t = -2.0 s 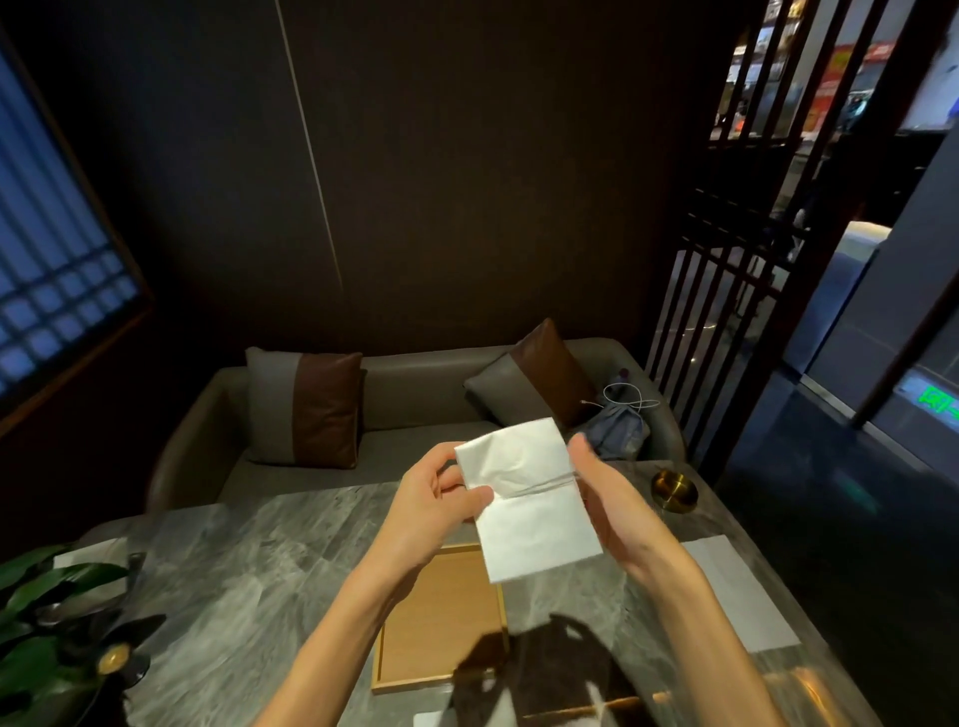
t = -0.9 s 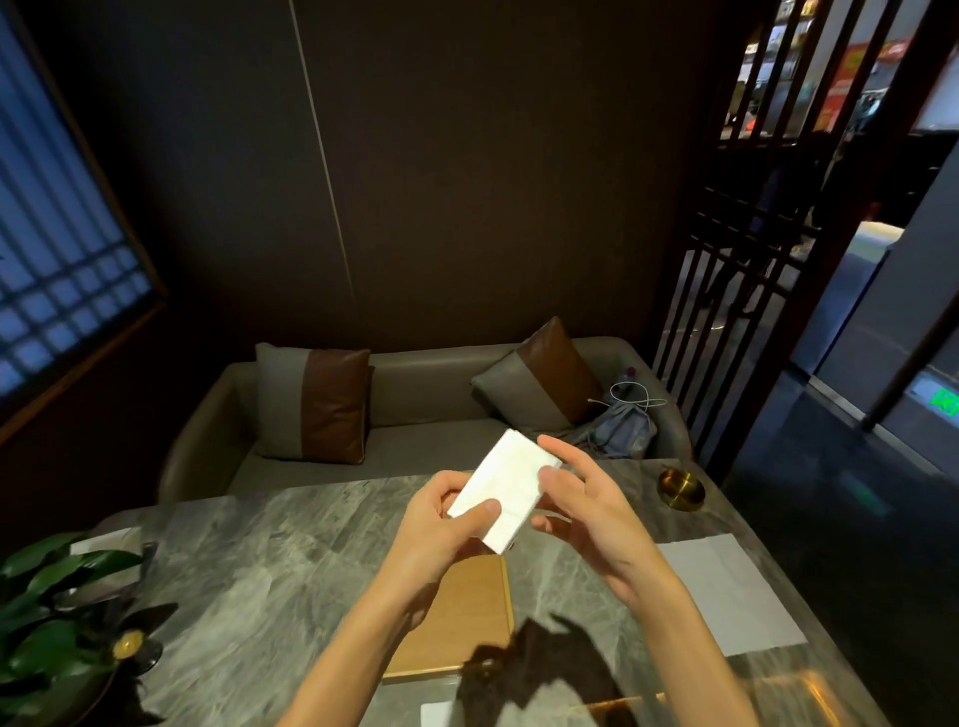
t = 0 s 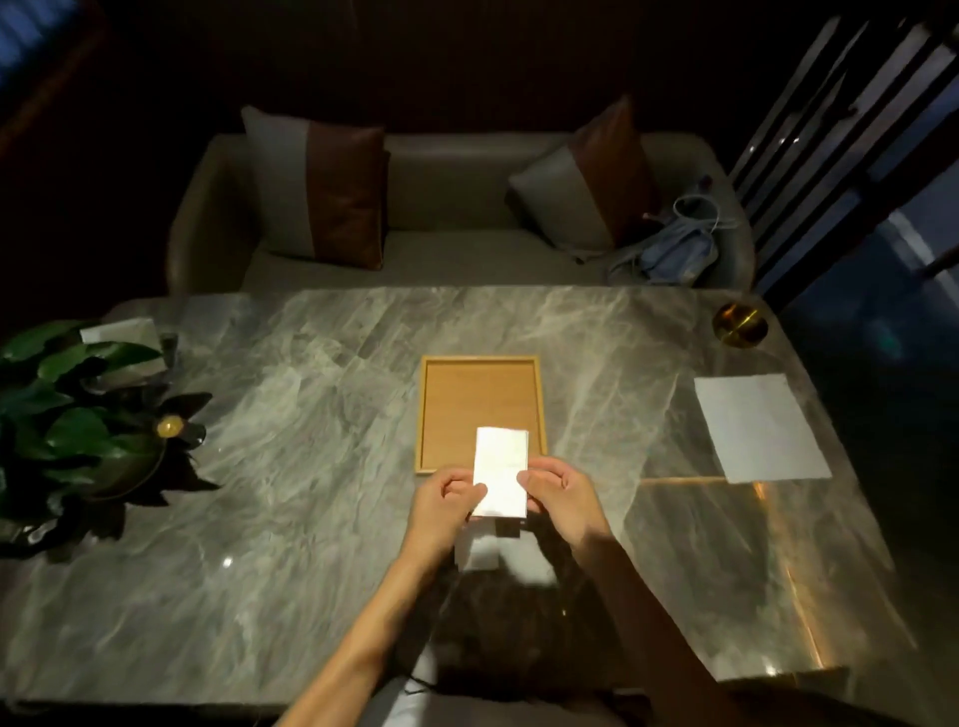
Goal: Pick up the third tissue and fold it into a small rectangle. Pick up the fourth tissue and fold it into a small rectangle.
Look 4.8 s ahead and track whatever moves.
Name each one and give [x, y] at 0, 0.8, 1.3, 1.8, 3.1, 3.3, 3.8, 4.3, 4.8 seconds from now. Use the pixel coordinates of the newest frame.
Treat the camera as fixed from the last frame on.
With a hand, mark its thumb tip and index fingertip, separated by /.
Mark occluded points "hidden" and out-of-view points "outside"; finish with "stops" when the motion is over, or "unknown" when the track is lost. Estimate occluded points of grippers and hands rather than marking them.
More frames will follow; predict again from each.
white paper tissue: [501, 472] [478, 535] [483, 536] [486, 510] hidden hidden hidden hidden hidden
white paper tissue: [760, 427] [760, 427] [760, 427] [760, 427] [608, 375] [537, 325] [560, 311] [591, 282] [588, 277]
left hand: [481, 492]/[483, 489] [463, 551]/[466, 540] [462, 535]/[467, 507] [576, 472]/[572, 485] [629, 318]/[627, 308] [543, 266]/[536, 246] [499, 255]/[494, 214] [508, 219]/[494, 129] [474, 192]/[493, 168]
right hand: [522, 482]/[518, 470] [496, 534]/[503, 517] unknown

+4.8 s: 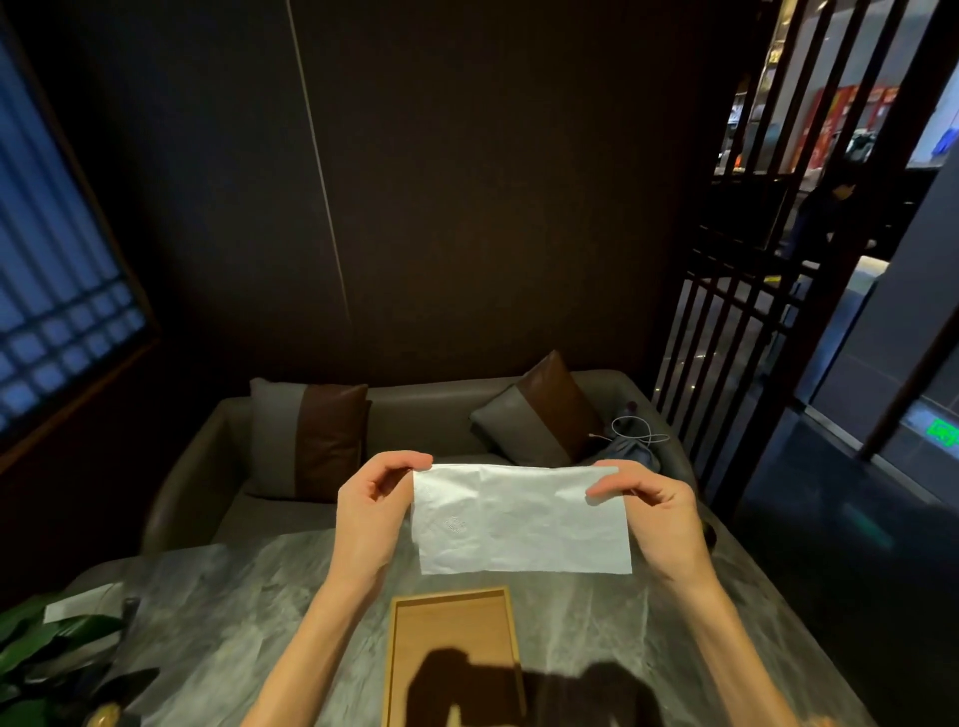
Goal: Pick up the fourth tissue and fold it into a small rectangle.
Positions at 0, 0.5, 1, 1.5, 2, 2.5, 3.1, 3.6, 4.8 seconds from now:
white paper tissue: [520, 519] [506, 512] [529, 516] [532, 515] [530, 516] [526, 500] [525, 507] [531, 527] [519, 505]
left hand: [419, 474]/[429, 462] [412, 468]/[422, 456] [521, 517]/[528, 470] [507, 481]/[514, 474] [497, 479]/[509, 476] [490, 487]/[478, 443] [488, 476]/[496, 469] [504, 505]/[491, 460] [485, 503]/[494, 489]
right hand: [606, 500]/[591, 498] [603, 476]/[579, 466] [534, 501]/[514, 424] [556, 483]/[560, 442] [556, 483]/[571, 440] [556, 478]/[574, 424] [558, 478]/[555, 461] [570, 469]/[568, 442] [559, 491]/[541, 484]

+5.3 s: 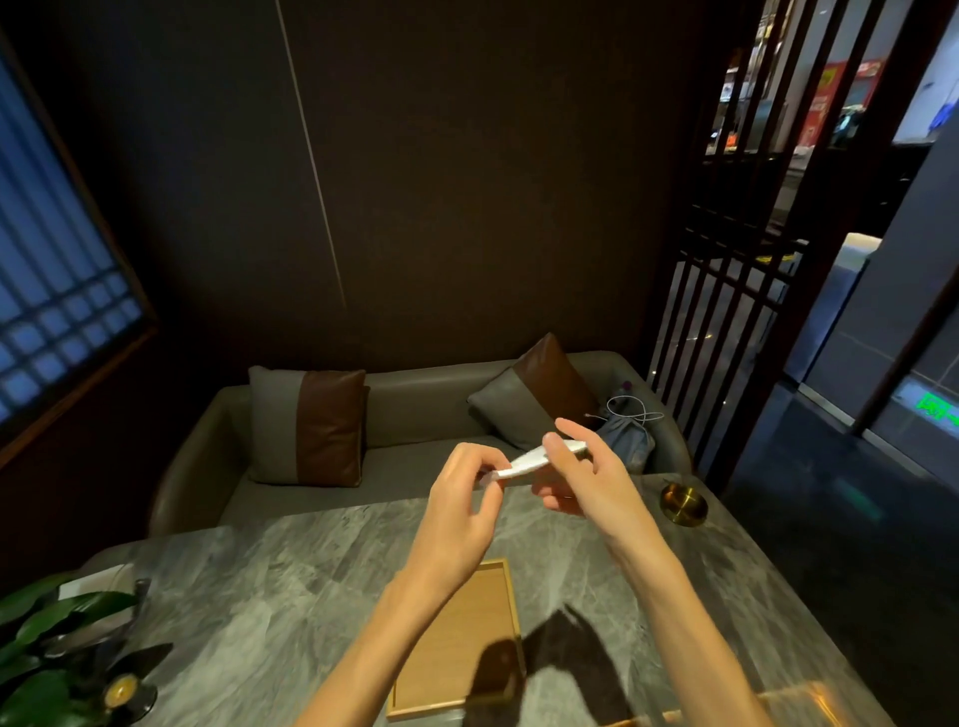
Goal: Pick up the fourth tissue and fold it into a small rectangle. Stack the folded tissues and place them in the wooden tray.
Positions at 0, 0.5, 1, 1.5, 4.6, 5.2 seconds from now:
white paper tissue: [535, 460] [520, 479] [499, 495] [452, 644] outside outside
left hand: [495, 477]/[511, 471] [496, 463]/[510, 459] [476, 502]/[489, 478] [429, 686]/[437, 617] outside outside
right hand: [543, 439]/[551, 419] [536, 465]/[555, 404] [517, 491]/[508, 447] [478, 670]/[459, 625] outside outside

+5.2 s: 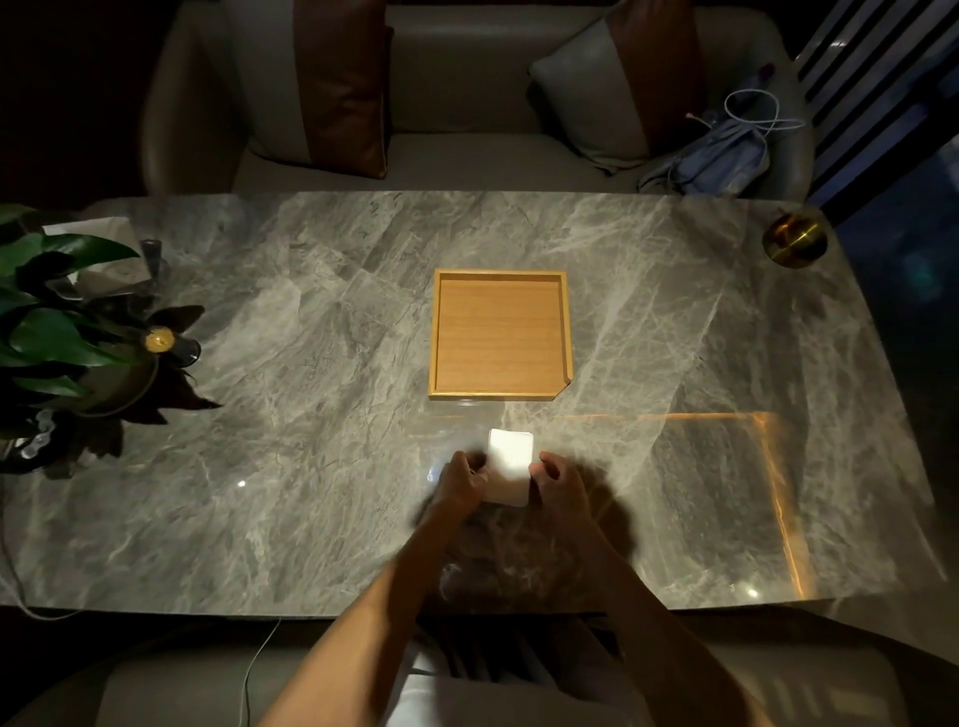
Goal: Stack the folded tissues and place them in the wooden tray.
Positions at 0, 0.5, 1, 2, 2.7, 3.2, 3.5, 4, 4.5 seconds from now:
white paper tissue: [509, 466] [507, 482] [508, 348] [500, 331] stops
right hand: [532, 465]/[540, 454] [515, 493]/[519, 496] [519, 353]/[529, 344] [508, 349]/[524, 324] [510, 350]/[517, 326] [545, 333]/[550, 311] [564, 349]/[565, 345] [561, 368]/[579, 338] [570, 381]/[573, 354]

